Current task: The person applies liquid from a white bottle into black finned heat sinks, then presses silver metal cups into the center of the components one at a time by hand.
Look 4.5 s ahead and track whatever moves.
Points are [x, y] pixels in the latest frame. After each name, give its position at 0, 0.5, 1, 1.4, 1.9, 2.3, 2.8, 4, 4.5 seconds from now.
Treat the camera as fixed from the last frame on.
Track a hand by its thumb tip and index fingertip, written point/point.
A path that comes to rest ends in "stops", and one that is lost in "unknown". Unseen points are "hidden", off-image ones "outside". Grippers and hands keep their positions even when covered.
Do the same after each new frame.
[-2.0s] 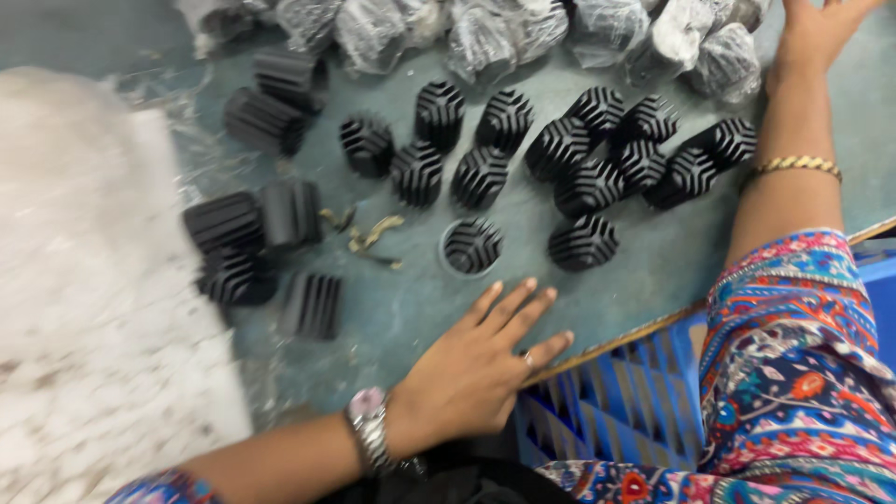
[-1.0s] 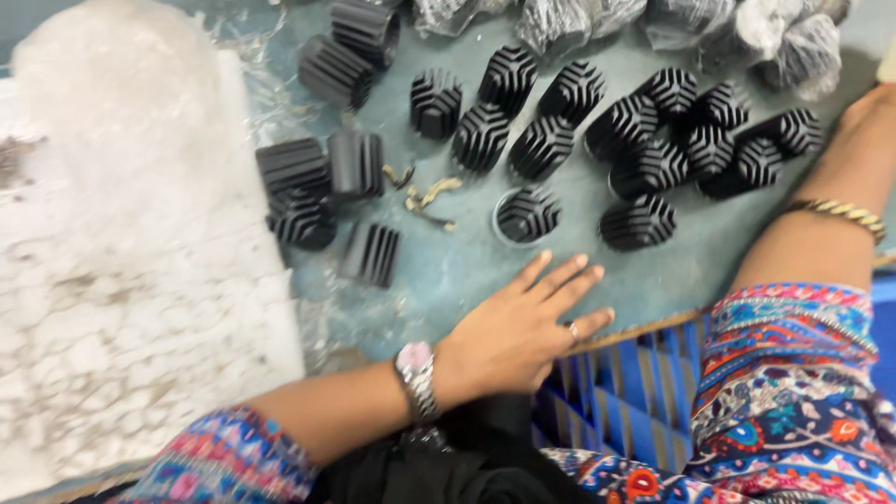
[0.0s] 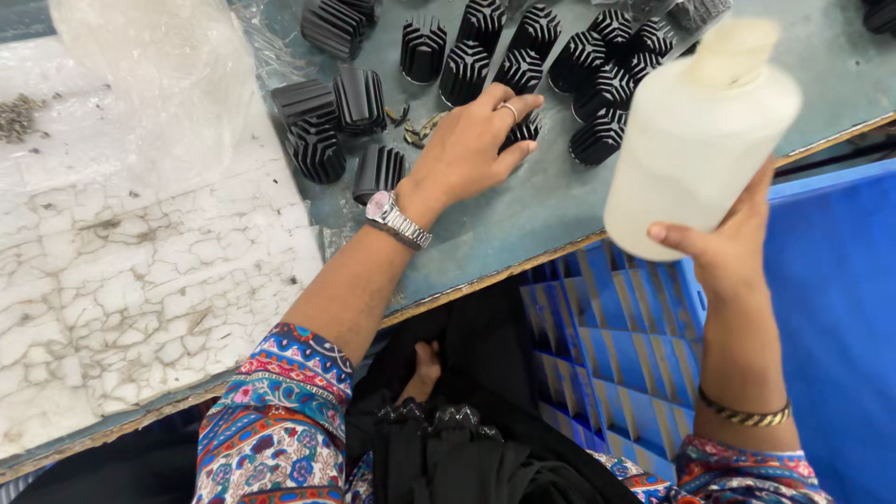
white plastic bottle: [700, 147] [631, 223] [604, 214] [600, 211] [599, 207] [599, 206] [599, 205] [602, 207] [595, 208]
black finned heat sink: [521, 132] [510, 127] [507, 115] stops
left hand: [532, 148]/[537, 100] [527, 127]/[521, 77] [511, 100]/[492, 56] [511, 101]/[494, 65] [511, 105]/[497, 74] stops
right hand: [649, 229]/[737, 131] [641, 287]/[656, 178] [623, 261]/[618, 168] [619, 252]/[614, 167] [617, 248]/[614, 158] [614, 246]/[615, 155] [616, 246]/[620, 152] [617, 252]/[628, 154] [610, 257]/[618, 156]

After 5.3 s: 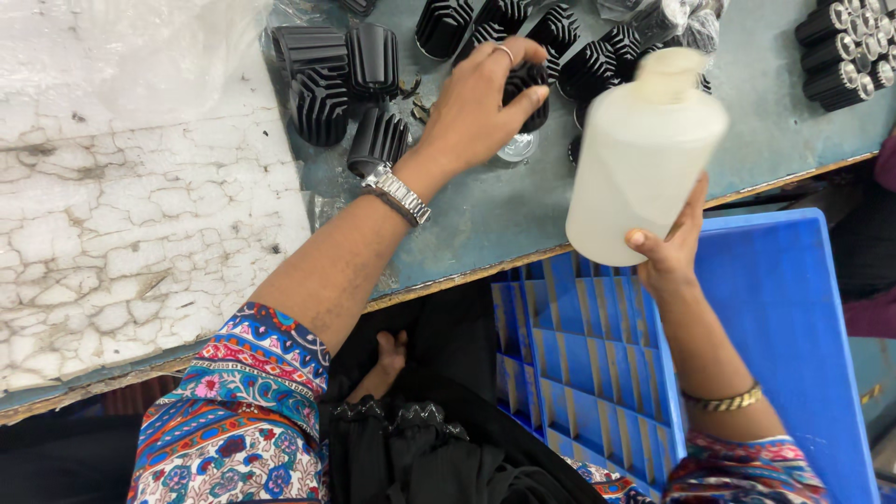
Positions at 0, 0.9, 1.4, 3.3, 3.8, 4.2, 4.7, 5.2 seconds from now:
white plastic bottle: [645, 161] [818, 94] [780, 83] [800, 67] stops
black finned heat sink: [525, 95] [540, 116] [547, 105] [510, 117] [514, 118] [522, 114] stops
black finned heat sink: [377, 141] [377, 141] [377, 141] hidden [525, 36] [529, 74] [514, 67] [355, 70]
left hand: [543, 92]/[537, 55] [552, 134]/[556, 98] [556, 134]/[561, 98] unknown
right hand: [631, 233]/[679, 154] [809, 85]/[870, 110] [768, 65]/[843, 79] [511, 129]/[534, 96] [508, 134]/[533, 106] [514, 130]/[541, 105] [522, 78]/[530, 59] [393, 39]/[391, 15]

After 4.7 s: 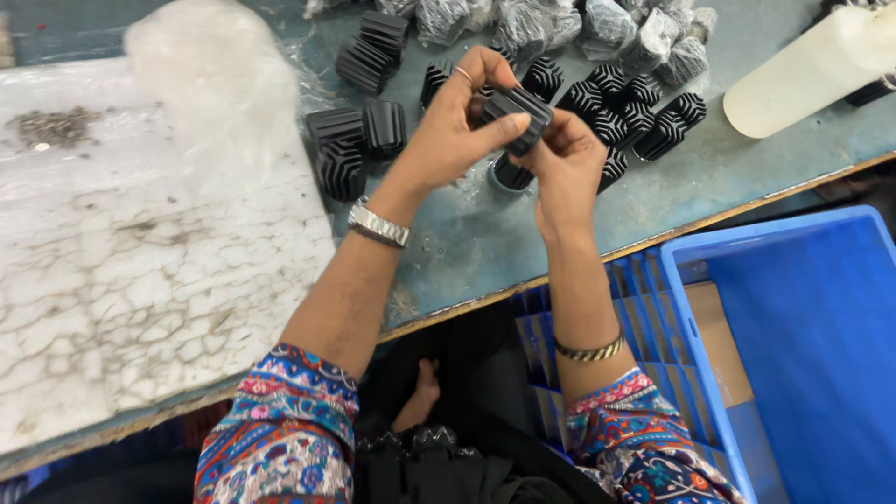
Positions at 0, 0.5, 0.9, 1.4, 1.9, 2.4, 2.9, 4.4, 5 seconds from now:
black finned heat sink: [517, 119] [383, 145] [377, 142] [375, 143] [378, 155] [371, 151] [357, 157] [362, 170] [359, 172]
left hand: [524, 125]/[507, 89] [403, 174]/[380, 112] [392, 168]/[363, 121] [396, 164]/[368, 117] [401, 171]/[373, 125] [387, 172]/[379, 123] [362, 143]/[356, 156] [379, 156]/[359, 147] [376, 158]/[357, 146]
right hand: [524, 128]/[530, 110] [406, 119]/[402, 102] [399, 102]/[395, 97] [405, 123]/[392, 107] [409, 123]/[394, 106] [414, 136]/[403, 124] [472, 66]/[459, 69] [396, 144]/[385, 123] [395, 140]/[384, 124]

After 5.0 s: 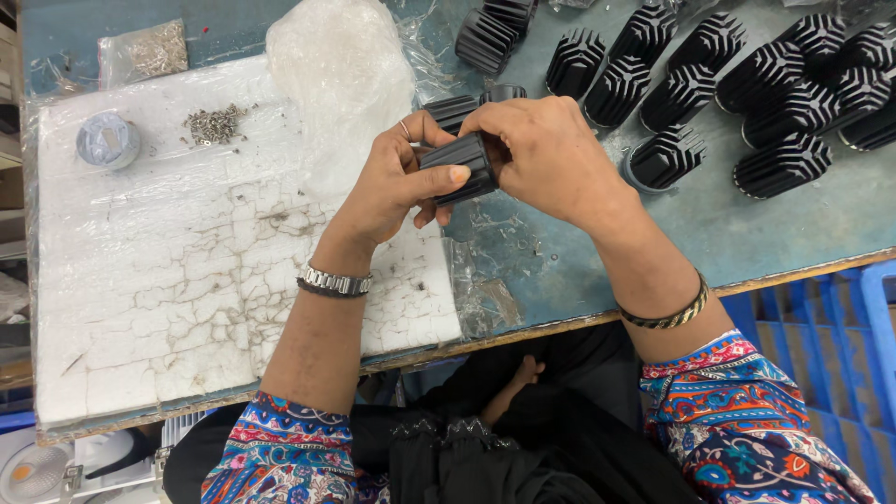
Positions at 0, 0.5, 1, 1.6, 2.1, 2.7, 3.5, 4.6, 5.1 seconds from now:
black finned heat sink: [458, 168] [446, 167] [445, 147] [442, 149] [446, 157] [391, 106] [430, 153] [459, 143] [463, 148]
left hand: [460, 169]/[446, 151] [435, 142]/[439, 154] [427, 112]/[431, 133] [421, 99]/[451, 137] [434, 108]/[441, 148] [365, 77]/[386, 89] [412, 142]/[416, 109] [476, 175]/[464, 93] [469, 175]/[468, 100]
right hand: [487, 143]/[473, 127] [493, 164]/[466, 143] [480, 127]/[462, 105] [495, 110]/[493, 90] [526, 112]/[539, 85] [566, 151]/[571, 130] [541, 139]/[533, 120] [483, 136]/[480, 110] [484, 130]/[469, 99]

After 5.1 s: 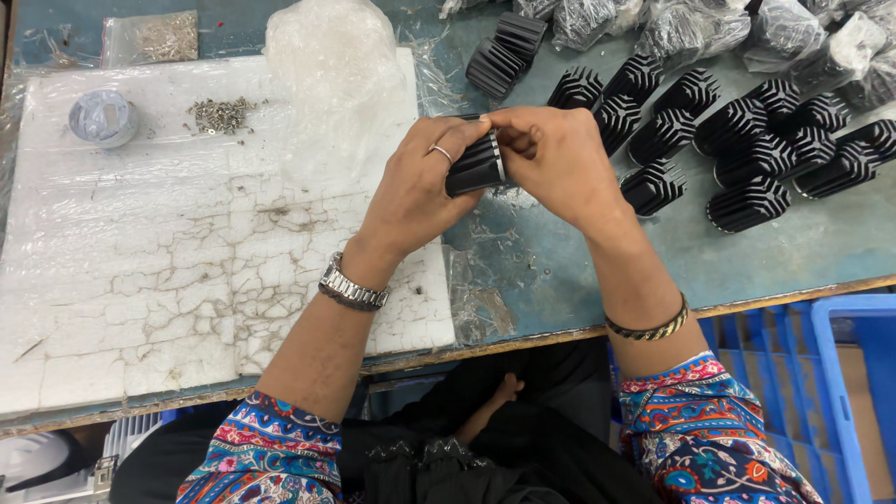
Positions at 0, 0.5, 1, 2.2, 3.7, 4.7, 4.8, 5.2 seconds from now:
black finned heat sink: [476, 162] [472, 161] [463, 157] [461, 150] [455, 138] [485, 169] [487, 172] [484, 165]
left hand: [479, 189]/[487, 118] [476, 188]/[480, 129] [476, 182]/[467, 124] [477, 180]/[454, 128] [471, 160]/[451, 107] [487, 185]/[484, 135] [487, 183]/[488, 136] [478, 171]/[482, 137]
right hand: [497, 148]/[486, 117] [495, 143]/[489, 116] [502, 147]/[492, 125] [502, 130]/[491, 121] [518, 114]/[516, 92] [512, 155]/[508, 134] [517, 157]/[513, 139] [524, 137]/[515, 139]

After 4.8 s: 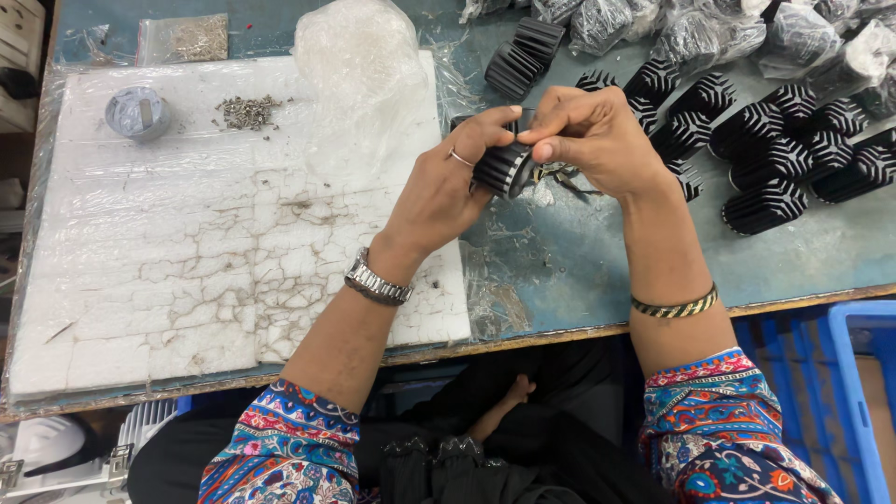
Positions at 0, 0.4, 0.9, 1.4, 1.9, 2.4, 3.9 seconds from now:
black finned heat sink: [503, 168] [500, 160] [490, 152] stops
left hand: [502, 179]/[505, 132] [494, 167]/[500, 132] [494, 164]/[508, 134] [481, 160]/[508, 134] [470, 166]/[505, 140] [472, 165]/[502, 137] [480, 163]/[499, 127]
right hand: [532, 154]/[529, 135] [540, 133]/[531, 135] [533, 137]/[530, 126] [520, 158]/[524, 146] [518, 161]/[518, 151] [516, 158]/[517, 151] [531, 151]/[530, 142]

